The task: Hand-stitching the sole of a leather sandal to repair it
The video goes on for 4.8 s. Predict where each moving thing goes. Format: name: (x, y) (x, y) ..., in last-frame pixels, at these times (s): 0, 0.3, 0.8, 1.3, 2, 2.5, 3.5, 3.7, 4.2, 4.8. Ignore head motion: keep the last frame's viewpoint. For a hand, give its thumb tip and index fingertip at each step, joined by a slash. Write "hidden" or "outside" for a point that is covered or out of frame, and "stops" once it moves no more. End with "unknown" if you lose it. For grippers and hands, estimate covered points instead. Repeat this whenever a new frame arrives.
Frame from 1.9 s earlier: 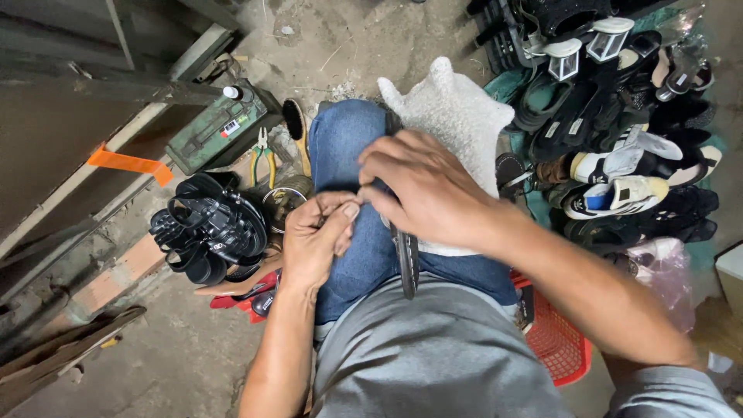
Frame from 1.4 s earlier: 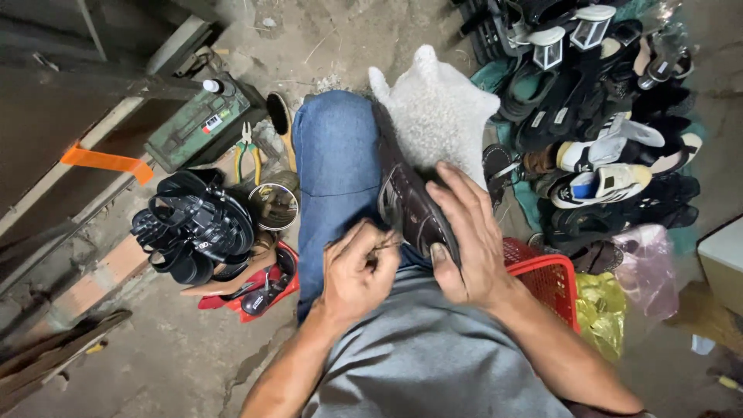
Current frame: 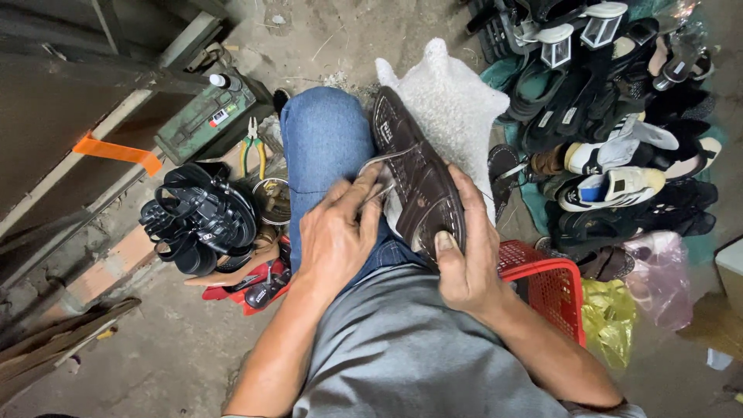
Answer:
brown leather sandal: (418, 180) (421, 180) (423, 178) (419, 170) (401, 169) (387, 186) (392, 189) (407, 182) (452, 164) (450, 160)
wooden-handled stitching awl: (369, 195) (374, 190) (378, 183) (372, 186) (363, 208) (347, 252) (341, 230) (344, 229) (355, 225) (405, 171)
left hand: (374, 194)/(380, 170) (370, 190)/(383, 162) (388, 167)/(392, 162) (370, 182)/(385, 155) (386, 210)/(387, 205) (372, 243)/(364, 250) (365, 219)/(354, 187) (369, 218)/(361, 185) (385, 212)/(393, 191) (424, 166)/(433, 141)
right hand: (445, 239)/(455, 171) (451, 234)/(458, 167) (453, 230)/(456, 162) (457, 218)/(457, 151) (432, 233)/(428, 172) (411, 201)/(404, 173) (416, 264)/(418, 209) (425, 238)/(436, 194) (529, 196)/(524, 203) (521, 194)/(520, 213)

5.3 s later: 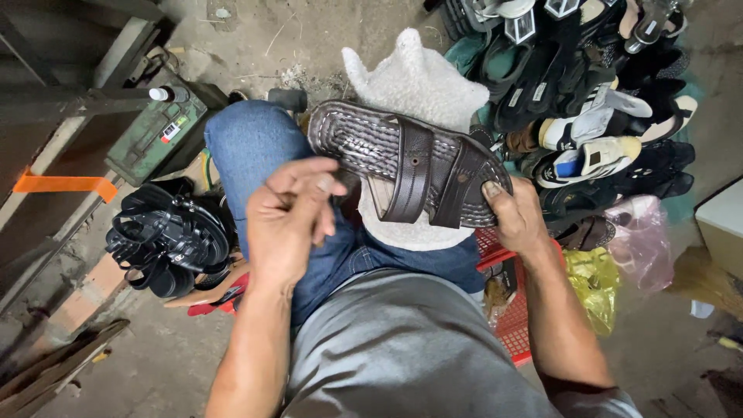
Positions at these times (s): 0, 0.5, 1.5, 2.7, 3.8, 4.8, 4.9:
brown leather sandal: (410, 163) (417, 171) (414, 198) (421, 188) (389, 175) stops
wooden-handled stitching awl: (290, 203) (350, 227) (330, 239) (356, 208) (355, 245) (366, 216) (367, 215)
left hand: (327, 179)/(330, 161) (354, 178)/(382, 147) (328, 209)/(363, 189) (362, 195)/(367, 188) (367, 219)/(369, 204) (377, 179)/(376, 176) (376, 181)/(376, 178)
right hand: (490, 186)/(491, 207) (479, 211)/(490, 231) (482, 237)/(489, 251) (494, 212)/(501, 236) (399, 223)/(441, 152) (419, 210)/(447, 152) (418, 211)/(447, 153)

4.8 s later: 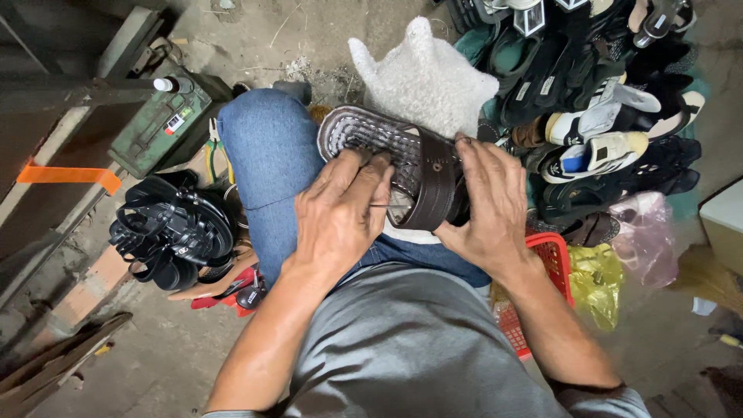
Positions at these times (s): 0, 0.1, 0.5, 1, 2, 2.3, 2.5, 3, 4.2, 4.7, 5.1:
brown leather sandal: (405, 166) (406, 166) (409, 163) (421, 179) (352, 206) (352, 206) (352, 206) (352, 206) (400, 192) (405, 193) (412, 194)
wooden-handled stitching awl: (377, 206) (378, 205) (387, 205) (334, 203) (227, 239) (307, 219) (310, 220) (321, 225) (343, 219) (348, 213) (353, 207)
thin dark thread: hidden hidden (284, 200) (284, 200) (284, 200) (393, 197) (413, 176) (389, 207) (287, 203) stops
left hand: (388, 169)/(387, 165) (387, 170)/(387, 167) (385, 175)/(392, 175) (371, 193)/(368, 214) (245, 219)/(248, 210) (312, 204)/(317, 190) (309, 201)/(316, 196) (317, 218)/(330, 196) (358, 209)/(362, 183) (331, 271)/(340, 234) (329, 239)/(336, 197)
right hand: (428, 202)/(458, 142) (427, 203)/(458, 143) (426, 204)/(460, 141) (479, 218)/(480, 219) (405, 208)/(403, 185) (424, 191)/(430, 205) (493, 174)/(497, 204) (481, 189)/(485, 219) (443, 249)/(431, 248) (431, 258)/(409, 259) (449, 259)/(421, 270)

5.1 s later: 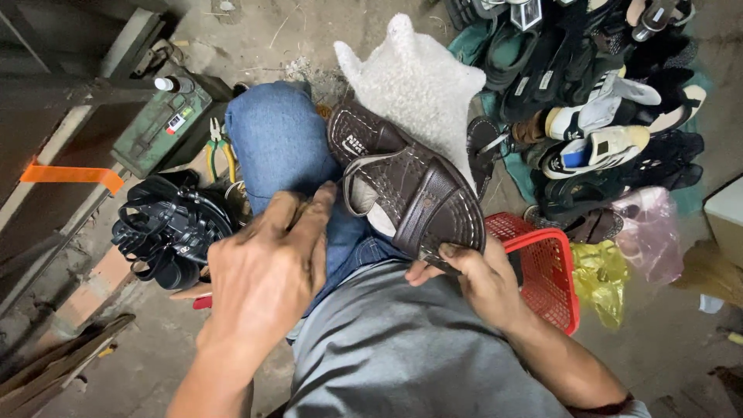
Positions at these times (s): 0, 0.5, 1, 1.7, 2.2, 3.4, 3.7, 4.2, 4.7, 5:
brown leather sandal: (406, 183) (409, 180) (416, 168) (416, 174) (411, 178) (393, 173) (393, 174) (393, 177) (326, 207) (334, 206)
wooden-handled stitching awl: (347, 198) (354, 189) (370, 179) (382, 178) (377, 173) (369, 163) (368, 164) (368, 165) (292, 188) (303, 185)
thin dark thread: (469, 186) (469, 186) (469, 186) (469, 186) (469, 186) (469, 186) (469, 186) (469, 186) (469, 186) (441, 147)
left hand: (322, 229)/(329, 187) (347, 214)/(357, 179) (357, 197)/(373, 175) (357, 224)/(372, 190) (350, 228)/(375, 184) (361, 192)/(378, 163) (362, 188)/(378, 168) (369, 183)/(386, 160) (304, 195)/(303, 163) (321, 191)/(319, 142)
right hand: (444, 248)/(417, 261) (458, 237)/(438, 248) (471, 210)/(457, 240) (465, 227)/(450, 215) (443, 250)/(433, 185) (400, 272)/(414, 172) (400, 273)/(415, 170) (398, 275)/(413, 176) (392, 265)/(403, 190) (472, 132)/(481, 116)

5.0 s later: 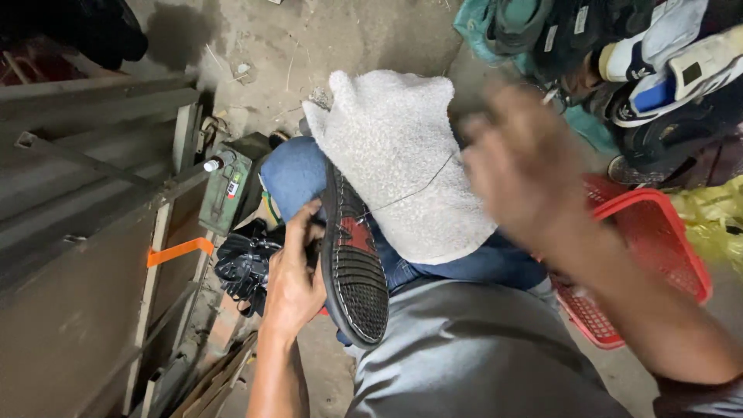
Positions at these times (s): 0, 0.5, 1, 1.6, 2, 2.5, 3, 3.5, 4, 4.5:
brown leather sandal: (352, 253) (357, 251) (357, 244) (344, 250) (355, 241) (359, 232) (358, 232) (353, 238) (362, 246) (362, 246)
wooden-handled stitching awl: (313, 250) (326, 246) (322, 241) (308, 261) (313, 248) (309, 270) (332, 245) (286, 277) (296, 283) (297, 285)
thin dark thread: (424, 188) (367, 246) (354, 218) (339, 222) hidden hidden hidden hidden hidden (302, 271)
left hand: (332, 249)/(318, 205) (333, 246)/(330, 257) (329, 233)/(325, 247) (326, 248)/(312, 269) (316, 255)/(323, 283) (317, 277)/(303, 257) (343, 256)/(343, 227) (311, 274)/(286, 283) (320, 276)/(308, 267) (313, 272)/(312, 266)
right hand: (464, 151)/(472, 128) (386, 261)/(371, 268) (378, 222)/(347, 191) (368, 229)/(342, 211) (344, 325)/(330, 226) (385, 275)/(360, 217) (376, 282)/(348, 229) (358, 294)/(339, 238) (411, 246)/(392, 243) (321, 253)/(329, 250)

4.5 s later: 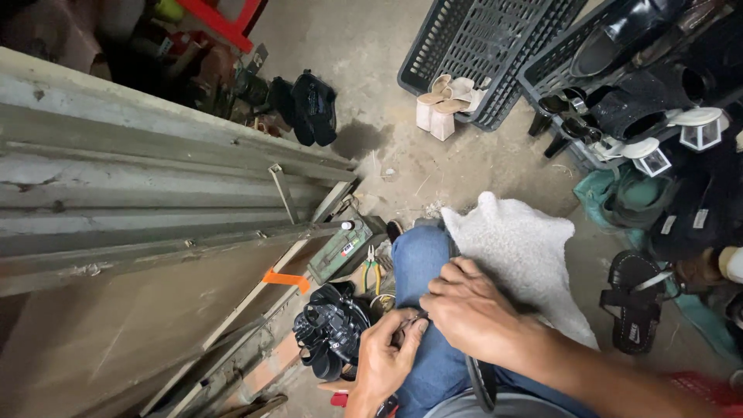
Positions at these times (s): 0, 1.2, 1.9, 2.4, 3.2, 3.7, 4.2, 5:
brown leather sandal: (477, 366) (463, 319) (463, 321) (477, 318) (480, 309) (480, 305) (479, 306) (490, 311)
wooden-handled stitching awl: (404, 330) (431, 332) (421, 340) (427, 341) (426, 335) (431, 350) (436, 368) (440, 333)
thin dark thread: (420, 316) hidden hidden hidden (449, 322) (424, 304) (429, 322) hidden
left hand: (422, 324)/(420, 321) (444, 325)/(447, 328) (447, 335)/(447, 339) (454, 340)/(453, 340) (455, 326)/(457, 326) (474, 352)/(467, 364) (454, 345)/(434, 372) (454, 328)/(440, 330)
right hand: (431, 313)/(437, 315) (486, 351)/(479, 309) (455, 411)/(461, 341) (479, 380)/(490, 310) (496, 356)/(502, 329) (500, 349)/(505, 324) (496, 346)/(499, 325) (518, 339)/(518, 328)

